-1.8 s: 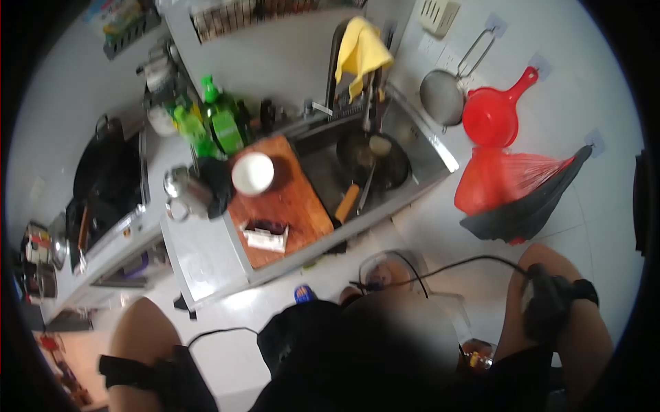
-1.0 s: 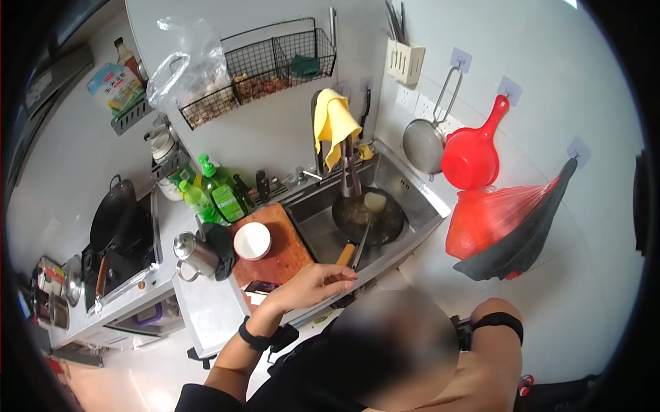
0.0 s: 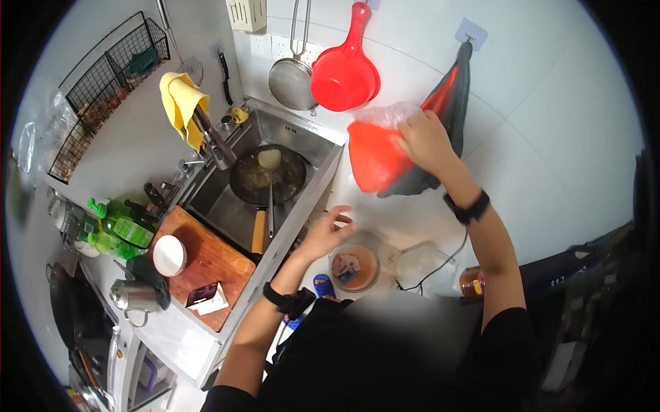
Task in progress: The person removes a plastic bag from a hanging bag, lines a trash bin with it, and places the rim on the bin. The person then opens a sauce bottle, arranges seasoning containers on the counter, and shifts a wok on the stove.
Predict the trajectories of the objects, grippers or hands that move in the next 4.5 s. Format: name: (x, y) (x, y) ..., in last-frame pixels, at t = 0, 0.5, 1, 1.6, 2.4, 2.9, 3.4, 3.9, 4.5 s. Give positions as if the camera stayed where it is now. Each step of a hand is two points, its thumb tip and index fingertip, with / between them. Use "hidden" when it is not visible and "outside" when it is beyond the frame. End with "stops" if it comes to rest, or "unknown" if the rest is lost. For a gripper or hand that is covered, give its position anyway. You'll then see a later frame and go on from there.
red plastic bag: (390, 147) (449, 183) (472, 188) (434, 162) (419, 166) stops
clear plastic bag: (390, 115) (438, 161) (475, 146) (486, 112) (297, 183) (286, 230) (274, 277) (264, 250) (333, 276)
left hand: (355, 224)/(350, 208) (415, 221)/(418, 190) (452, 206)/(459, 182) (433, 219)/(445, 190) (214, 216)/(228, 219) (240, 273)/(249, 257) (245, 250)/(251, 249) (186, 269)/(198, 257) (285, 320)/(267, 322)
right hand: (402, 135)/(403, 125) (453, 171)/(454, 145) (497, 136)/(490, 118) (526, 112)/(517, 101) (420, 137)/(425, 139) (351, 156)/(361, 116) (298, 227)/(285, 192) (329, 255)/(322, 253) (385, 267)/(382, 261)

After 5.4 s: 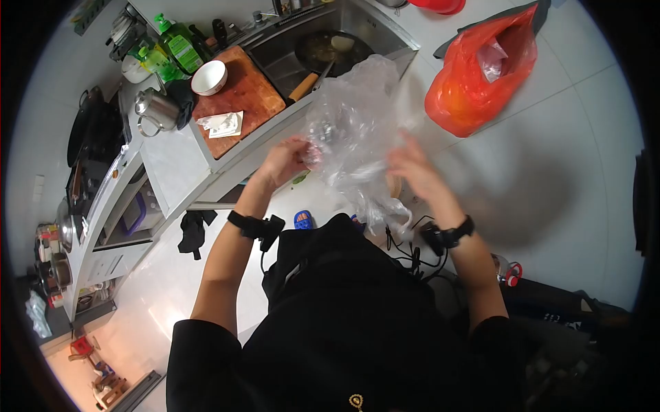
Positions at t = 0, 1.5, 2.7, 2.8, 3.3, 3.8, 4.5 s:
clear plastic bag: (353, 139) (347, 189) (332, 150) (339, 142) (339, 133) (388, 132) (322, 156)
left hand: (305, 137)/(313, 140) (309, 211)/(305, 172) (340, 160)/(356, 183) (345, 152)/(357, 166) (361, 150)/(364, 159) (367, 197)/(367, 178) unknown
right hand: (391, 154)/(395, 132) (395, 181)/(389, 161) (339, 174)/(340, 161) (336, 189)/(335, 179) (390, 178)/(396, 164) (381, 145)/(384, 140) (329, 185)/(325, 162)

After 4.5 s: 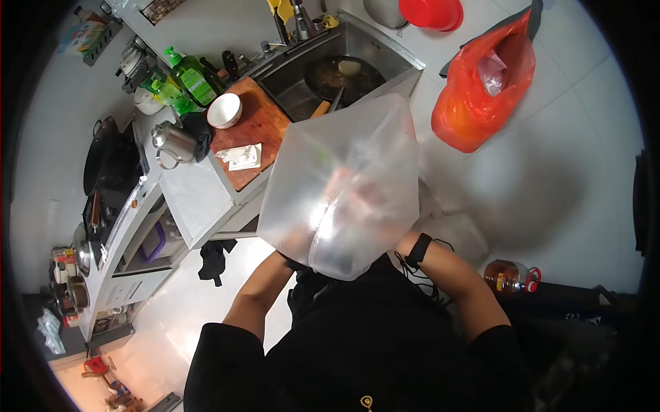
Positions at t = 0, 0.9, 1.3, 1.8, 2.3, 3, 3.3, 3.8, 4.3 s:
clear plastic bag: (342, 185) hidden hidden (366, 175) (358, 182) (356, 171) (363, 173) (388, 179) (408, 216)

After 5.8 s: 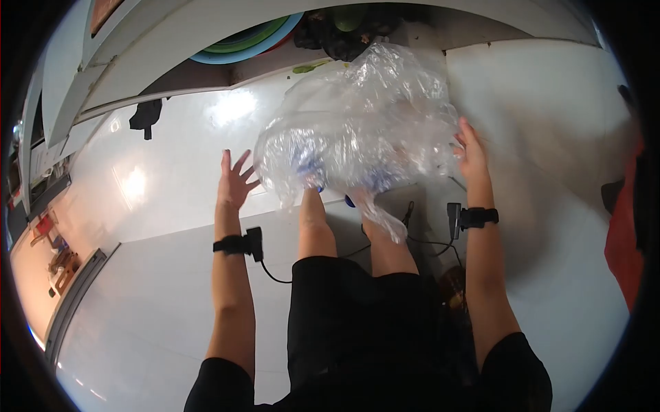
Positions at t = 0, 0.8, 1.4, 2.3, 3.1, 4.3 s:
clear plastic bag: (356, 139) (301, 123) (328, 110) (368, 103) (369, 91) (525, 98)
beige trash bin with gray rim: (407, 124) (407, 124) (407, 124) (407, 124) (409, 149) (493, 203)
left hand: (235, 149)/(243, 152) (232, 180)/(246, 175) (262, 146)/(282, 159) (383, 171)/(375, 174) (318, 135)/(319, 143) (504, 113)/(505, 106)
right hand: (461, 119)/(462, 119) (386, 59)/(388, 15) (406, 40)/(399, 54) (458, 108)/(454, 105) (425, 129)/(431, 116) (559, 201)/(542, 192)

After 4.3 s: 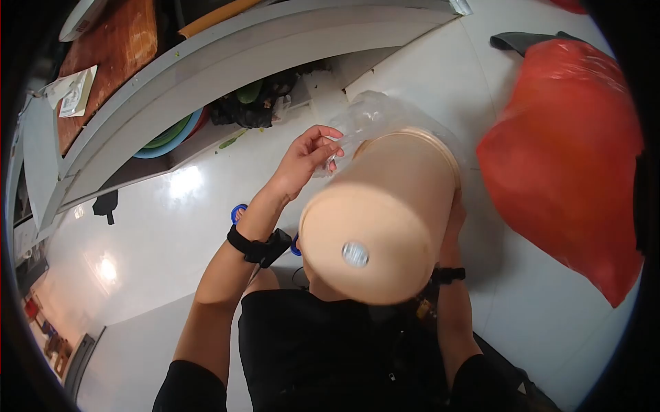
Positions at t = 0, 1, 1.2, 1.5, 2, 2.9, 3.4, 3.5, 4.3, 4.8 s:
clear plastic bag: (376, 115) (297, 139) (273, 142) (263, 146) (267, 143) (240, 132) (138, 201) (140, 209) (213, 227) (204, 222)
beige trash bin with gray rim: (382, 216) (336, 216) (299, 218) (278, 190) (282, 172) stops
white paper scrap: hidden hidden hidden hidden hidden (253, 177) (270, 171) (272, 170) (285, 166) (279, 160)
blue and white wrapper: hidden (293, 176) (286, 164) (276, 150) (264, 130) (198, 157) (124, 198) (127, 215) (225, 214) (211, 205)
left hand: (336, 144)/(341, 136) (265, 150)/(266, 139) (231, 164)/(234, 154) (209, 163)/(210, 151) (235, 168)/(240, 160) (205, 174)/(207, 161) (107, 281)/(93, 266) (104, 278)/(90, 261) (185, 258)/(178, 248) (186, 262)/(177, 249)
right hand: (460, 187)/(443, 186) (404, 176)/(398, 182) (335, 215)/(337, 205) (305, 217)/(300, 216) (302, 196)/(301, 187) (304, 81)/(306, 70) (253, 143)/(252, 132) (259, 147)/(260, 137) (290, 178)/(291, 176) (282, 165)/(281, 158)

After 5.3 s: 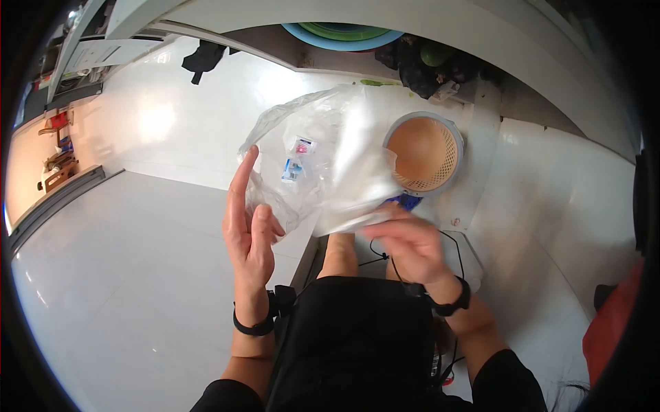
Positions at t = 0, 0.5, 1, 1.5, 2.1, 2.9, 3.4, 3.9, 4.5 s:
clear plastic bag: (304, 154) (332, 181) (364, 225) (421, 205) (399, 199) (455, 200) (453, 192) (449, 165) (423, 151)
white paper scrap: (363, 187) (331, 165) hidden hidden hidden hidden hidden hidden hidden
blue and white wrapper: (297, 161) (313, 168) (370, 213) hidden hidden (431, 143) hidden hidden hidden
left hand: (265, 203)/(250, 155) (149, 365)/(156, 312) (146, 381)/(165, 362) (423, 358)/(433, 301) (316, 191)/(332, 180) (455, 180)/(458, 161) unknown
right hand: (382, 241)/(365, 223) (294, 187)/(292, 178) (473, 159)/(501, 142) (391, 321)/(416, 251) (476, 233)/(473, 237) (459, 259)/(457, 253) (480, 273)/(481, 274) (477, 198)/(484, 182) (439, 142)/(445, 132)

